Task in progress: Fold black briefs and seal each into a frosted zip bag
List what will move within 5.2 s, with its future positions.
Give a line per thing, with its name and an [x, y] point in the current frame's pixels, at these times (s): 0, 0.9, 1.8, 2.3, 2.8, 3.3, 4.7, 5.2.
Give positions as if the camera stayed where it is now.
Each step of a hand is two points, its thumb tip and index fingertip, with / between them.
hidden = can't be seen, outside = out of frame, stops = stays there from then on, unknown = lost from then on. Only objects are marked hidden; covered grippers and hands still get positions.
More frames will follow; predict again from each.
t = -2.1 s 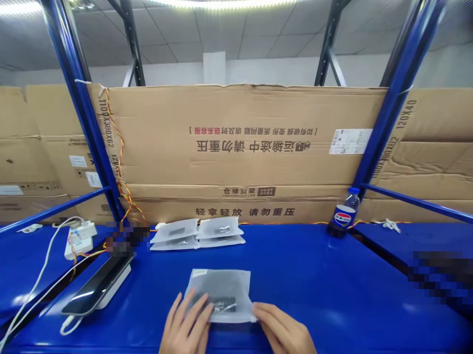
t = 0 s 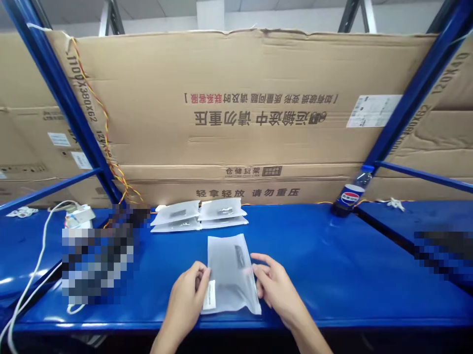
frosted zip bag: [230, 274] [230, 276] [159, 259] stops
black briefs: hidden [241, 272] [250, 262] [277, 272] [263, 262] [259, 255] [257, 275] [255, 281]
left hand: [208, 269]/[206, 284] [210, 273]/[208, 287] [215, 269]/[215, 264] [259, 273]/[261, 268] [214, 266]/[220, 249] [212, 250]/[213, 247] [242, 228]/[238, 229] [224, 325]/[234, 303]
right hand: [249, 261]/[248, 257] [230, 266]/[232, 255] [246, 275]/[241, 271] [307, 254]/[308, 250] [317, 250]/[315, 247] [311, 249]/[313, 250] [282, 225]/[281, 226] [330, 328]/[313, 295]

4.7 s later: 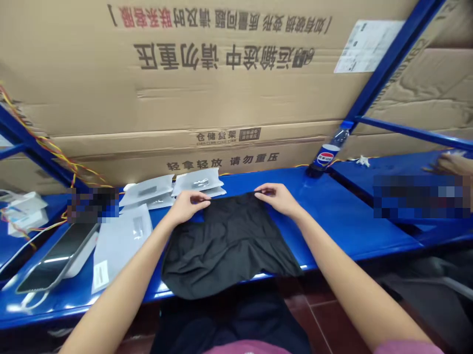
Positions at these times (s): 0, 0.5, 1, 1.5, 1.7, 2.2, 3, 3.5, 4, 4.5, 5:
frosted zip bag: [122, 242] [122, 242] [122, 242] [122, 242] [122, 242] [122, 242] [114, 250] [120, 255] [189, 250] [210, 238] [208, 235]
black briefs: [229, 244] [225, 251] [224, 236] [242, 230] [241, 227] [232, 233] [211, 243] [223, 260] [274, 250] [221, 276] hidden
left hand: [213, 202]/[210, 203] [193, 296]/[202, 276] [176, 232]/[175, 226] [192, 244]/[198, 244] [200, 249]/[207, 249] [199, 254]/[209, 254] [147, 235]/[135, 226] [140, 262]/[147, 249] [171, 275]/[196, 260] [202, 272]/[230, 241] [194, 258]/[226, 237]
right hand: [254, 194]/[253, 195] [289, 277]/[278, 254] [273, 219]/[272, 216] [282, 207]/[284, 205] [270, 203]/[272, 198] [256, 224]/[267, 232] [197, 265]/[202, 228] [217, 290]/[213, 248] [270, 251]/[267, 231] [225, 272]/[212, 262] unknown

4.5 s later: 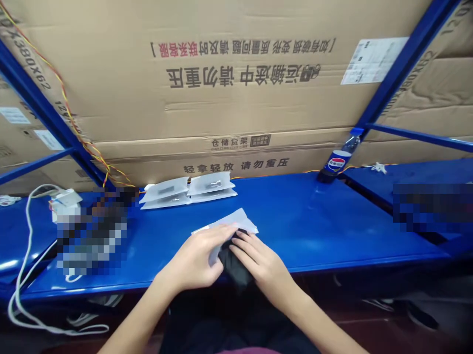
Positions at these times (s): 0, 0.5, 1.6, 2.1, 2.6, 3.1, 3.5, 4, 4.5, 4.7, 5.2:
frosted zip bag: [225, 228] [224, 225] [227, 236] [240, 200] [261, 184] stops
frosted zip bag: [211, 183] [211, 183] [211, 183] [211, 183] [210, 183] [203, 230] [211, 234] [232, 232] [238, 236] [240, 236] [221, 239]
left hand: [218, 258]/[244, 231] [211, 245]/[241, 226] [193, 252]/[201, 257] [209, 245]/[211, 234] [208, 246]/[212, 244] [216, 258]/[219, 249] [234, 259]/[240, 257] [208, 258]/[207, 255] [213, 218]/[215, 225] [217, 226]/[215, 239] [197, 230]/[197, 241]

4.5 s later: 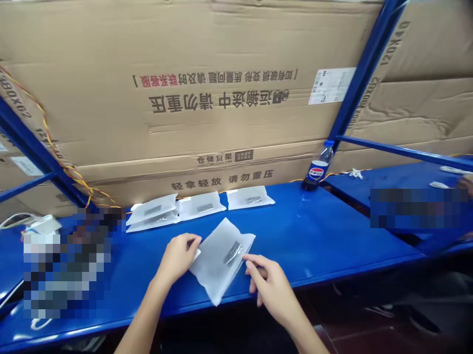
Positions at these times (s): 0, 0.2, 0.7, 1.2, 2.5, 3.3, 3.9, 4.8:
frosted zip bag: [223, 259] [225, 258] [205, 265] [155, 254] stops
black briefs: hidden hidden [233, 252] [221, 261] [244, 254] [243, 254] [244, 260] [235, 258]
left hand: [200, 239]/[203, 245] [205, 247]/[204, 261] [184, 253]/[184, 266] [150, 264]/[148, 264] [183, 264]/[199, 256] [215, 247]/[213, 251] [218, 275]/[218, 278] [222, 219]/[216, 222]
right hand: [243, 261]/[239, 256] [237, 249]/[237, 251] [224, 246]/[240, 252] [218, 280]/[221, 264] [281, 241]/[287, 235] [283, 226]/[285, 216] [307, 257]/[300, 253] [257, 214]/[261, 213]

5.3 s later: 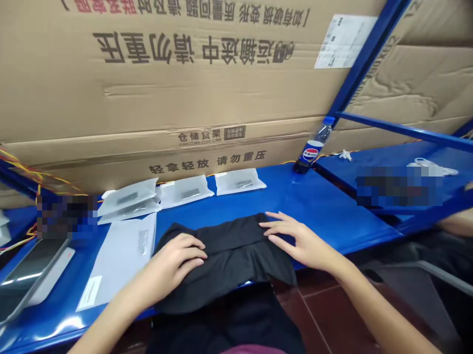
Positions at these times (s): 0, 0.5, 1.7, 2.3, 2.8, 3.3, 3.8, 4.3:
frosted zip bag: [121, 260] [121, 260] [121, 260] [121, 260] [111, 263] [145, 258] [188, 252] [182, 245]
black briefs: [225, 260] [219, 250] [219, 237] [217, 234] [196, 250] [233, 287] [190, 329] hidden
left hand: [200, 255]/[206, 255] [161, 282]/[167, 279] [200, 268]/[209, 264] [197, 272]/[208, 256] [145, 246]/[131, 239] unknown
right hand: [269, 236]/[263, 235] [289, 248]/[282, 246] [243, 229]/[240, 226] [234, 218]/[239, 217] [184, 266]/[191, 227] [248, 276]/[226, 254] [208, 315]/[181, 307] [196, 247]/[184, 238]

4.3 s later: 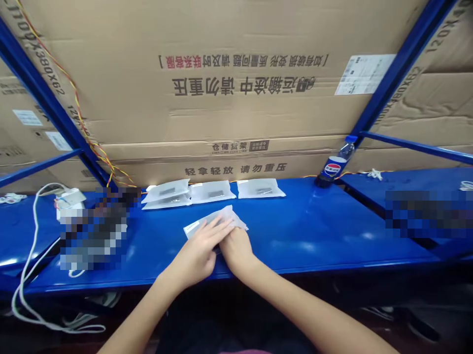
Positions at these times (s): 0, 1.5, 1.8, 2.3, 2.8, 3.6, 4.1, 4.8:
frosted zip bag: [216, 222] [215, 242] [219, 240] [252, 180] [257, 181] stops
frosted zip bag: [212, 192] [212, 192] [212, 192] [212, 192] [211, 192] [207, 240] [223, 237] [225, 248]
left hand: [201, 250]/[235, 226] [186, 263]/[196, 246] [186, 260]/[195, 249] [201, 245]/[203, 239] [196, 243]/[200, 239] [231, 259]/[241, 258] [199, 271]/[205, 270] [210, 232]/[211, 241]
right hand: [220, 235]/[210, 227] [239, 256]/[234, 258] [259, 246]/[249, 241] [257, 190]/[244, 179] [228, 195]/[226, 201] [247, 255]/[239, 258] [264, 230]/[260, 233] [250, 241]/[246, 240]

